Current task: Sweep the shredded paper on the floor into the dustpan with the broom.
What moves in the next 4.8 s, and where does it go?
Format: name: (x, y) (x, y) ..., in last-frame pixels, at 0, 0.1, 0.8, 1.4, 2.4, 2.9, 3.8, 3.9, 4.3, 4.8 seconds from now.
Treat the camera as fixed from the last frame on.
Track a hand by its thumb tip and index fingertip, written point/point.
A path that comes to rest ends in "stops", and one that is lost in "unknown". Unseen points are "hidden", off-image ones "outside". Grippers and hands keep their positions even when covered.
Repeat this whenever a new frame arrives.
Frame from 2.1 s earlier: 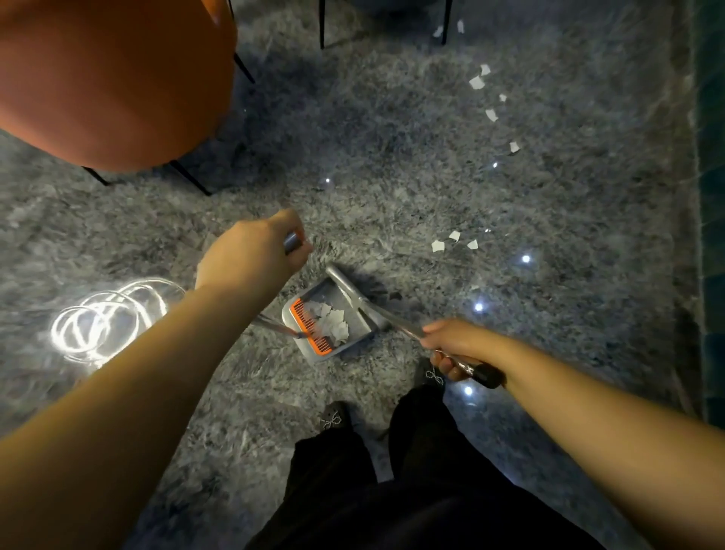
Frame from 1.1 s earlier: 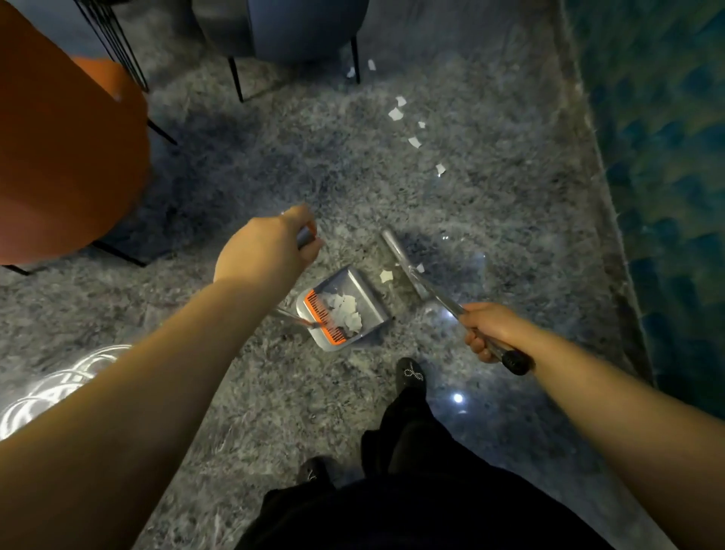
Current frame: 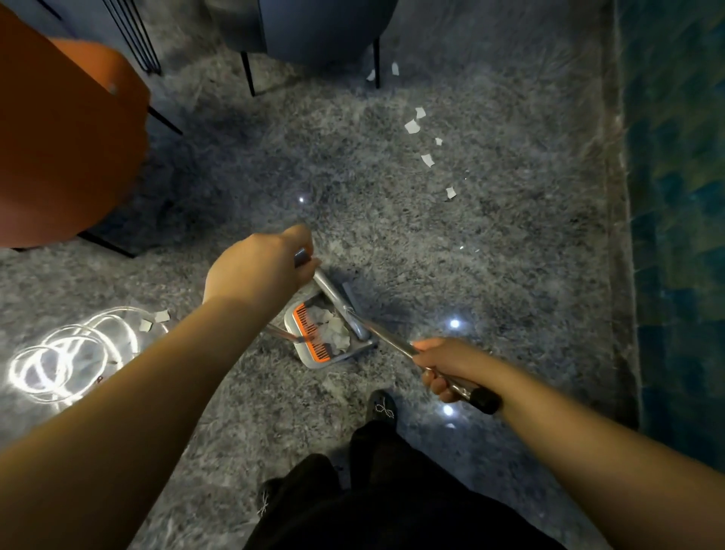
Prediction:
broom with metal handle: (379, 332) (379, 332) (409, 354) (218, 435) (55, 374) (52, 344) outside outside outside outside
gray dustpan with orange comb: (325, 330) (322, 334) (281, 382) outside outside outside outside outside outside outside
left hand: (315, 257)/(301, 251) (306, 266)/(290, 258) (238, 313)/(221, 310) outside outside outside outside outside outside outside
right hand: (416, 360)/(410, 344) (418, 363)/(410, 347) (446, 390)/(440, 384) (243, 468)/(257, 433) (76, 382)/(96, 360) (67, 353)/(83, 339) outside outside outside outside

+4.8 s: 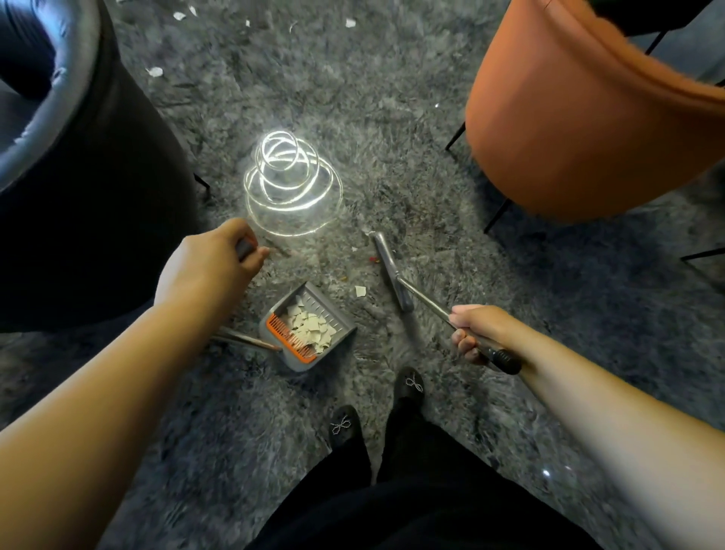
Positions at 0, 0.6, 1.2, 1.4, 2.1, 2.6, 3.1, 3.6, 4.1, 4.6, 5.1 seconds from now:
broom with metal handle: (419, 295) (429, 213) (372, 244) (356, 260) (395, 233) (364, 257) (385, 239) (410, 262) (504, 374) outside outside
gray dustpan with orange comb: (306, 328) (328, 247) (314, 237) (306, 245) (297, 258) (309, 248) (326, 240) (341, 237) (459, 324) (724, 547) outside
small red scrap: (374, 260) (374, 260) (361, 259) (355, 258) (304, 254) (317, 242) (329, 237) (343, 230) (465, 325) outside outside
left hand: (269, 247)/(252, 246) (290, 180)/(273, 182) (282, 171)/(268, 173) (277, 180)/(262, 181) (275, 200)/(259, 202) (289, 187)/(275, 190) (296, 169)/(283, 169) (325, 162)/(313, 153) (491, 256)/(486, 243) outside outside
right hand: (451, 320)/(448, 306) (446, 222)/(443, 225) (407, 261)/(397, 262) (395, 269)/(387, 264) (423, 250)/(420, 242) (399, 273)/(390, 272) (432, 256)/(415, 254) (440, 303)/(441, 290) (511, 436)/(513, 418) outside outside

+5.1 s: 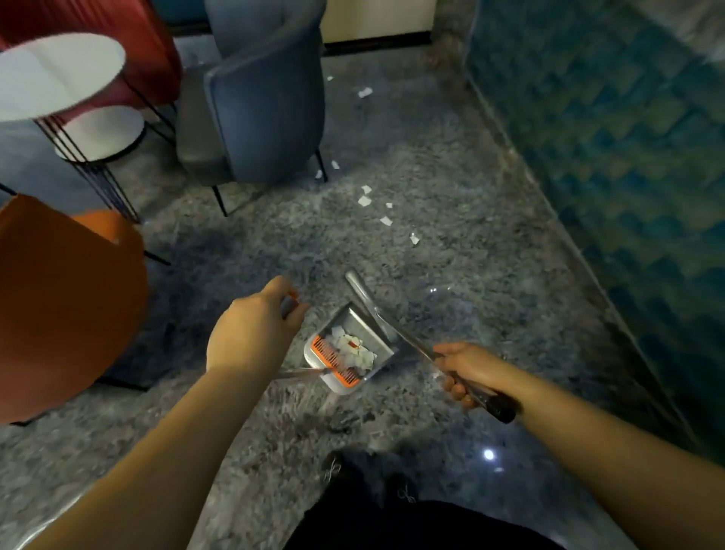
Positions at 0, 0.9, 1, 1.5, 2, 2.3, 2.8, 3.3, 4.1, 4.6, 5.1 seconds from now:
broom with metal handle: (400, 330) (432, 187) (433, 175) (447, 137) (420, 149) (403, 154) (407, 123) (405, 108) (396, 105) (377, 122) (384, 109)
gray dustpan with orange comb: (348, 349) (370, 162) (374, 151) (390, 117) (383, 109) (374, 111) (353, 109) (339, 96) (350, 80) (349, 94) (351, 107)
small red scrap: (352, 344) (374, 160) (378, 150) (392, 116) (385, 108) (378, 109) (354, 108) (340, 95) (351, 79) (351, 92) (351, 105)
left hand: (302, 302)/(288, 301) (348, 130)/(341, 128) (355, 121)/(349, 118) (378, 89)/(371, 86) (374, 81)/(367, 79) (369, 81)/(363, 79) (334, 75)/(327, 73) (320, 68)/(313, 68) (336, 62)/(329, 63) (330, 66)/(322, 67) (314, 80)/(308, 82)
right hand: (438, 361)/(432, 346) (450, 204)/(445, 199) (452, 190)/(447, 187) (462, 146)/(463, 142) (438, 163)/(435, 162) (427, 154)/(425, 163) (422, 132)/(420, 129) (421, 114)/(418, 114) (416, 109)/(416, 107) (396, 120)/(392, 126) (403, 109)/(400, 116)

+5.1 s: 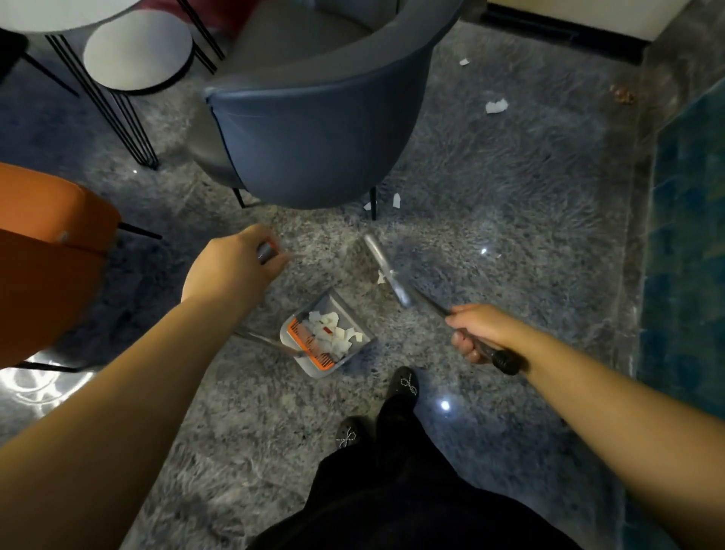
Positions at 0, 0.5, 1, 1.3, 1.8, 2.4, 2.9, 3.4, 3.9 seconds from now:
broom with metal handle: (421, 295) (402, 293) (365, 333) (366, 337) (391, 347) (510, 281) (546, 209) (523, 143) (517, 94)
gray dustpan with orange comb: (326, 333) (314, 322) (306, 329) (306, 337) (321, 351) (461, 289) (523, 217) (520, 142) (535, 93)
small red scrap: (327, 330) (316, 318) (310, 323) (310, 332) (324, 348) (462, 285) (522, 213) (518, 139) (533, 91)
left hand: (289, 252)/(275, 255) (289, 253)/(274, 258) (287, 247)/(273, 251) (289, 255)/(274, 258) (293, 267)/(280, 267) (416, 217)/(401, 218) (474, 157)/(456, 161) (475, 92)/(464, 98) (496, 71)/(483, 80)
right hand: (447, 325)/(442, 319) (423, 315)/(418, 307) (397, 366)/(393, 359) (398, 368)/(393, 352) (433, 386)/(425, 363) (557, 316)/(544, 295) (595, 227)/(576, 213) (567, 157)/(550, 149) (549, 94)/(527, 94)

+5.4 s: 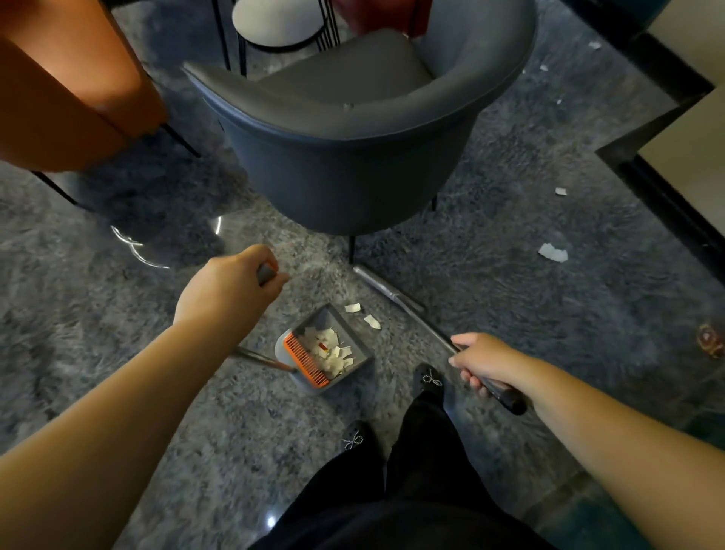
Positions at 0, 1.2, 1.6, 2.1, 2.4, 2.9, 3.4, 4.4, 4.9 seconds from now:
broom with metal handle: (421, 321) (425, 341) (556, 321) outside outside (724, 217) (673, 190) outside outside
gray dustpan with orange comb: (324, 350) (360, 352) (526, 301) (691, 232) (707, 189) (696, 134) (699, 114) outside outside
left hand: (287, 270)/(269, 270) (341, 268)/(326, 262) (517, 219)/(501, 211) (697, 152)/(680, 146) outside/(711, 113) outside/(720, 62) outside outside outside
right hand: (452, 361)/(450, 337) (464, 388)/(463, 362) (588, 369)/(584, 349) outside outside outside/(722, 245) (708, 213)/(696, 223) outside outside

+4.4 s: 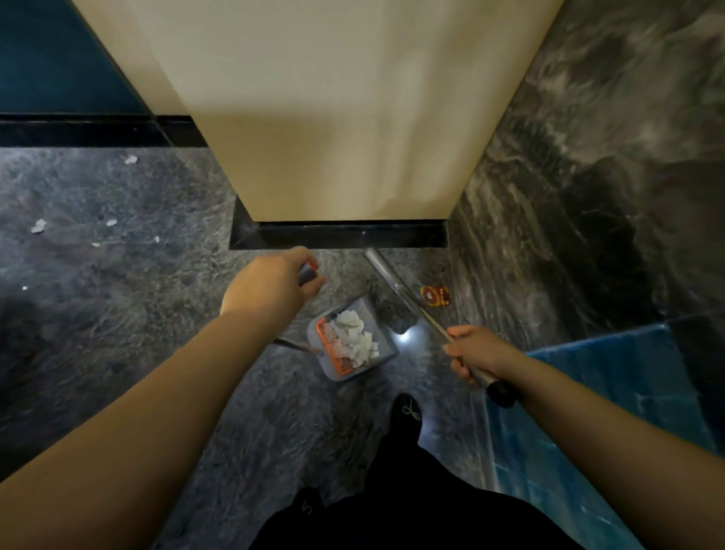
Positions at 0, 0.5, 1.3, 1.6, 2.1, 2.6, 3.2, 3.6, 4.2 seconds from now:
broom with metal handle: (421, 311) (475, 277) (421, 296) (447, 273) (462, 274) (417, 294) (423, 296) (435, 296) (412, 310)
gray dustpan with orange comb: (351, 339) (405, 287) (389, 285) (389, 282) (397, 276) (382, 282) (356, 305) stops
red and yellow snack wrapper: (435, 296) (435, 296) (435, 296) (435, 296) (435, 296) (435, 296) (435, 296) (435, 296) (370, 324)
left hand: (322, 276)/(311, 268) (387, 225)/(372, 222) (370, 221)/(355, 220) (375, 224)/(362, 225) (379, 228)/(364, 226) (371, 223)/(358, 223) (355, 232)/(342, 231) (344, 239)/(329, 237) (346, 237)/(332, 237)
right hand: (446, 348)/(447, 335) (488, 300)/(486, 299) (456, 316)/(452, 308) (468, 300)/(467, 293) (475, 301)/(472, 297) (438, 317)/(436, 315) (442, 321)/(441, 318) (453, 324)/(445, 316) (443, 329)/(434, 325)

